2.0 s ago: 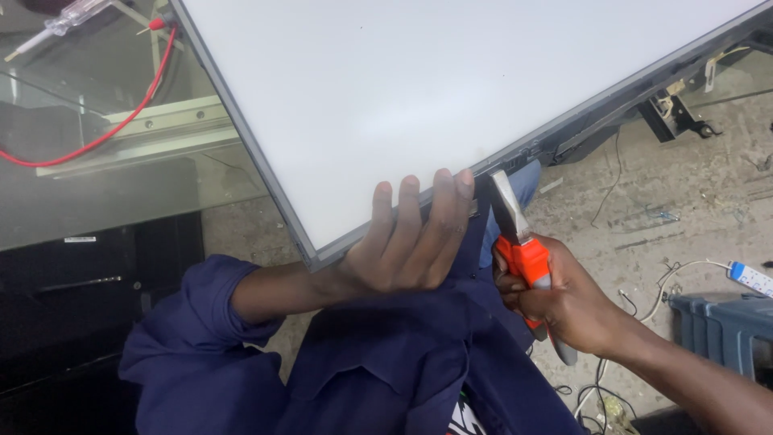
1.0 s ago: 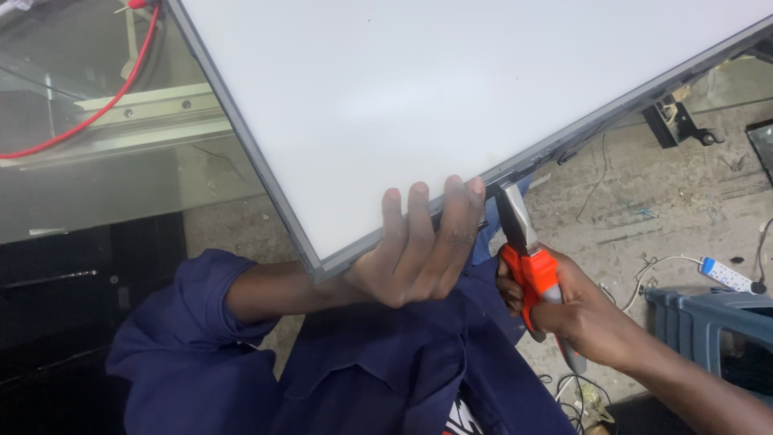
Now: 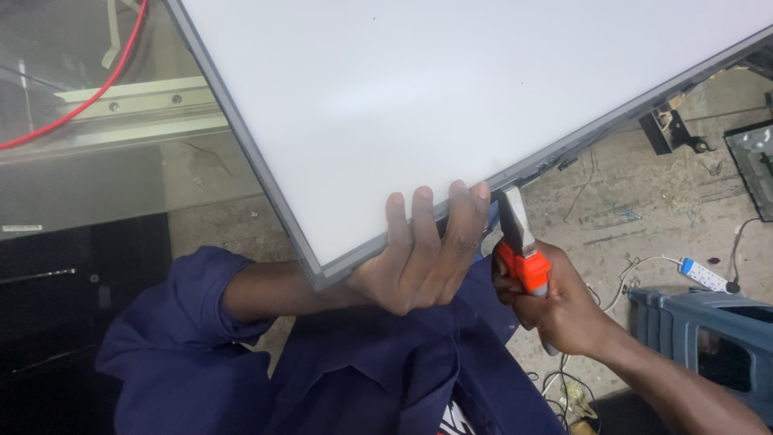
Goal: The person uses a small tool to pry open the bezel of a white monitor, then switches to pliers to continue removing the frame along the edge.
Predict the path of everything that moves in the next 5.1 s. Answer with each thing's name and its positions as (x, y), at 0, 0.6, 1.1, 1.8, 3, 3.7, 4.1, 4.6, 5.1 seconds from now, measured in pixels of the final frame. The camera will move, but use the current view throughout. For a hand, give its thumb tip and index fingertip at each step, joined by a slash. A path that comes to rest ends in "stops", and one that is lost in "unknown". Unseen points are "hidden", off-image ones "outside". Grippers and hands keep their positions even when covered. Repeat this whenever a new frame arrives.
orange-handled pliers: (523, 257) (515, 243) (502, 247) (517, 252) (511, 243) (509, 243) (500, 243) (479, 278) (497, 256)
right hand: (523, 310)/(517, 283) (506, 271)/(511, 256) (498, 286)/(484, 266) (516, 303)/(514, 277) (505, 271)/(509, 254) (504, 278)/(506, 259) (494, 268)/(503, 245) (476, 293)/(483, 268) (486, 295)/(471, 264)

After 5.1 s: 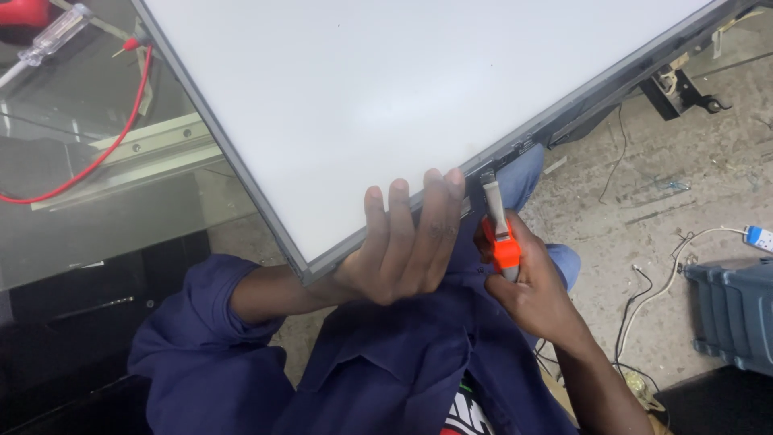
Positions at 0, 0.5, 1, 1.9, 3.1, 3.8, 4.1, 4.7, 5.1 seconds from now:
orange-handled pliers: (502, 238) (506, 245) (504, 237) (504, 255) (558, 238) (551, 246) (526, 228) (529, 216) (576, 195)
left hand: (461, 197)/(460, 171) (465, 196)/(464, 171) (475, 205)/(469, 177) (463, 202)/(469, 177) (492, 216)/(497, 193) (478, 215)/(495, 192) (473, 199)/(492, 187) (460, 197)/(468, 185) (451, 192)/(459, 183)
right hand: (497, 278)/(476, 248) (500, 304)/(472, 269) (502, 271)/(501, 256) (484, 299)/(478, 267) (531, 284)/(519, 233) (501, 290)/(503, 230) (482, 267)/(485, 220) (514, 240)/(514, 203) (581, 196)/(588, 162)

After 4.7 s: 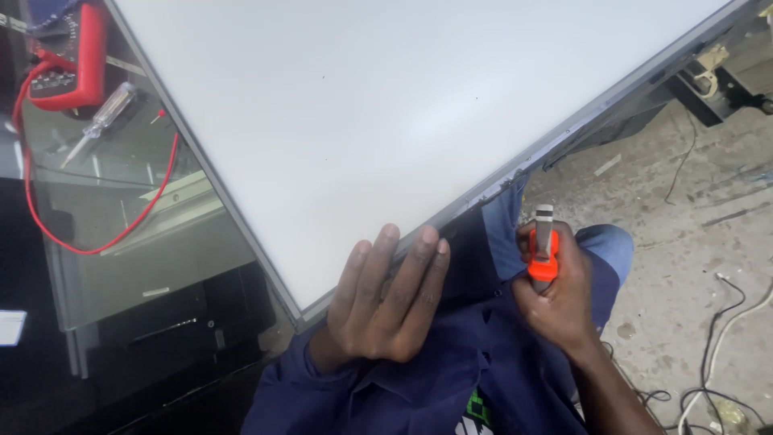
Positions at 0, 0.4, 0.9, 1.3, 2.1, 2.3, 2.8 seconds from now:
orange-handled pliers: (543, 251) (591, 231) (593, 219) (590, 229) (617, 228) (647, 199) (623, 243)
left hand: (438, 256)/(447, 242) (424, 254)/(434, 244) (415, 251)/(424, 243) (417, 244)/(419, 245) (408, 252)/(419, 242) (415, 236)/(417, 238) (426, 248)/(437, 241)
right hand: (528, 277)/(525, 238) (598, 231)/(599, 196) (644, 243)/(646, 203) (607, 201)/(665, 245) (664, 263)/(678, 225) (677, 246)/(683, 211) (654, 274)/(640, 235)

